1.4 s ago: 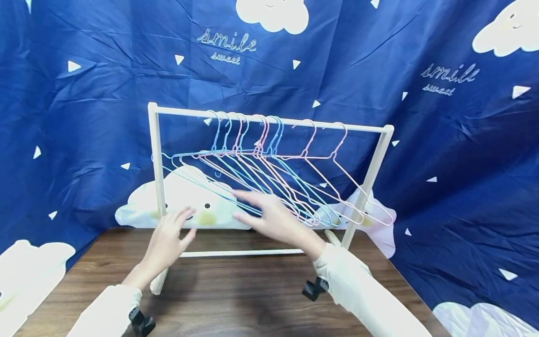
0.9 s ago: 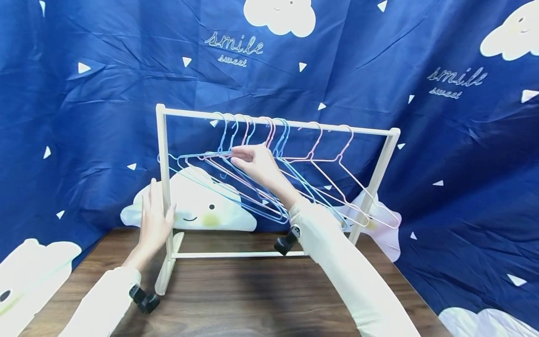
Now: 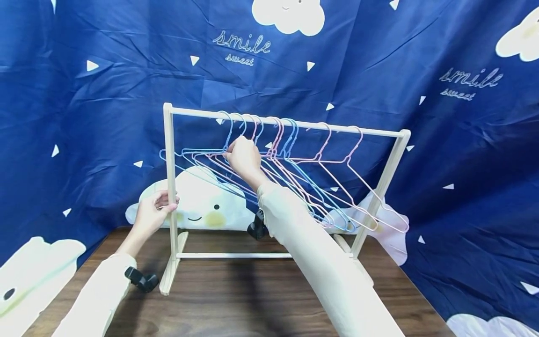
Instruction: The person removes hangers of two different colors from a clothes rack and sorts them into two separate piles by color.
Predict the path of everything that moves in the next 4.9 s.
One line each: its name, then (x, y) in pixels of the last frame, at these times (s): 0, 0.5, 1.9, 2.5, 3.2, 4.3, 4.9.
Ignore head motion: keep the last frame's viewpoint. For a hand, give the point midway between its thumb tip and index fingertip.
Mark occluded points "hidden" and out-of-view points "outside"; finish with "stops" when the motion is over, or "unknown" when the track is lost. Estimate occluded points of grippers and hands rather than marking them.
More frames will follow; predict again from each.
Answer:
blue wire hanger: (226, 172) (220, 165) (228, 161) (228, 166) (225, 156) (249, 245) (233, 295)
right hand: (231, 154) (224, 142) (231, 133) (235, 140) (233, 129) (254, 227) (241, 267)

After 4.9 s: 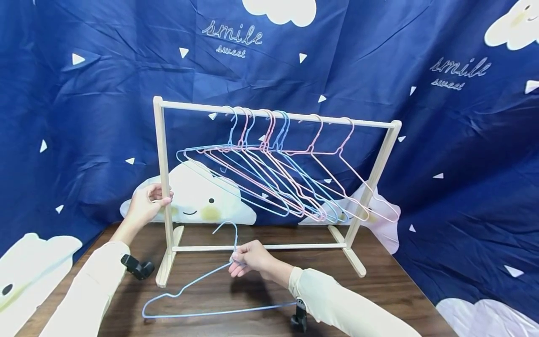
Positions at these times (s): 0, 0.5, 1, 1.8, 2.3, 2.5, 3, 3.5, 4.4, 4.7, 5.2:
blue wire hanger: (229, 286) (224, 297) (217, 303) stops
blue wire hanger: (232, 170) (232, 170) (232, 170) (232, 170) (232, 170) (232, 170) (233, 170) (232, 170) (234, 163) (235, 153) (245, 181)
right hand: (237, 259) (235, 277) (229, 281) (227, 279) (225, 275) (220, 244) (237, 146) (236, 145) (233, 136) (235, 127) (245, 159)

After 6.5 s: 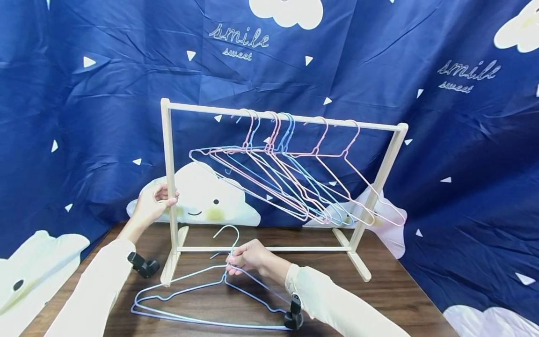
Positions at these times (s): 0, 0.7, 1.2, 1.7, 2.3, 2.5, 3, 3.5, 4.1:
blue wire hanger: (225, 286) (224, 295) (223, 302) stops
right hand: (233, 261) (234, 273) (235, 279) (234, 281) (235, 282) (235, 282) (235, 228) (267, 148) (258, 146)

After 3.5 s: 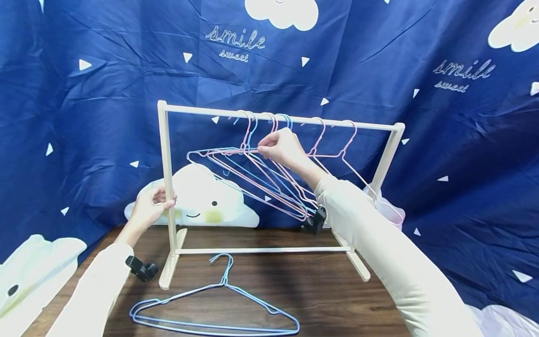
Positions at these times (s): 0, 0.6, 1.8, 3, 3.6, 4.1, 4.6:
right hand: (264, 149) (255, 147) (259, 136) (257, 132) (259, 135) (259, 140) (254, 142)

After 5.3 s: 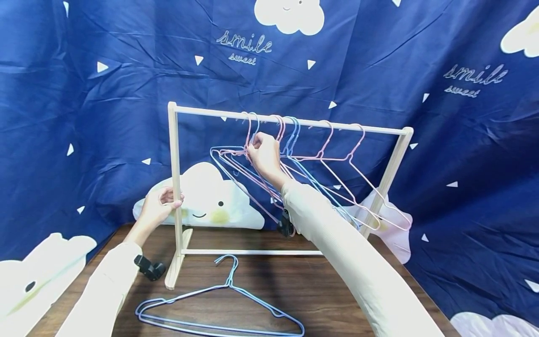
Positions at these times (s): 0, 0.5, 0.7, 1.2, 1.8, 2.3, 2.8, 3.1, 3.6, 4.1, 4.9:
blue wire hanger: (250, 175) (252, 175) (248, 175) (248, 174) (242, 166) (239, 156) (245, 173) (240, 184) (232, 179) (235, 194) (251, 235)
pink wire hanger: (250, 175) (249, 174) (247, 175) (245, 175) (230, 173) stops
right hand: (259, 148) (258, 148) (254, 148) (253, 149) (247, 139) (247, 132) (255, 146) (249, 159) (242, 154) (244, 168) (255, 210)

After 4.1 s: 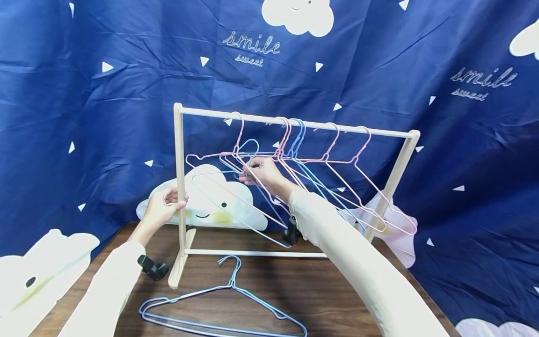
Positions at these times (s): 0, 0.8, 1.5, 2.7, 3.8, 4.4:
blue wire hanger: (242, 198) (258, 239) (236, 286) (231, 305) stops
right hand: (250, 170) (261, 213) (246, 257) (243, 280) (265, 195) (303, 151)

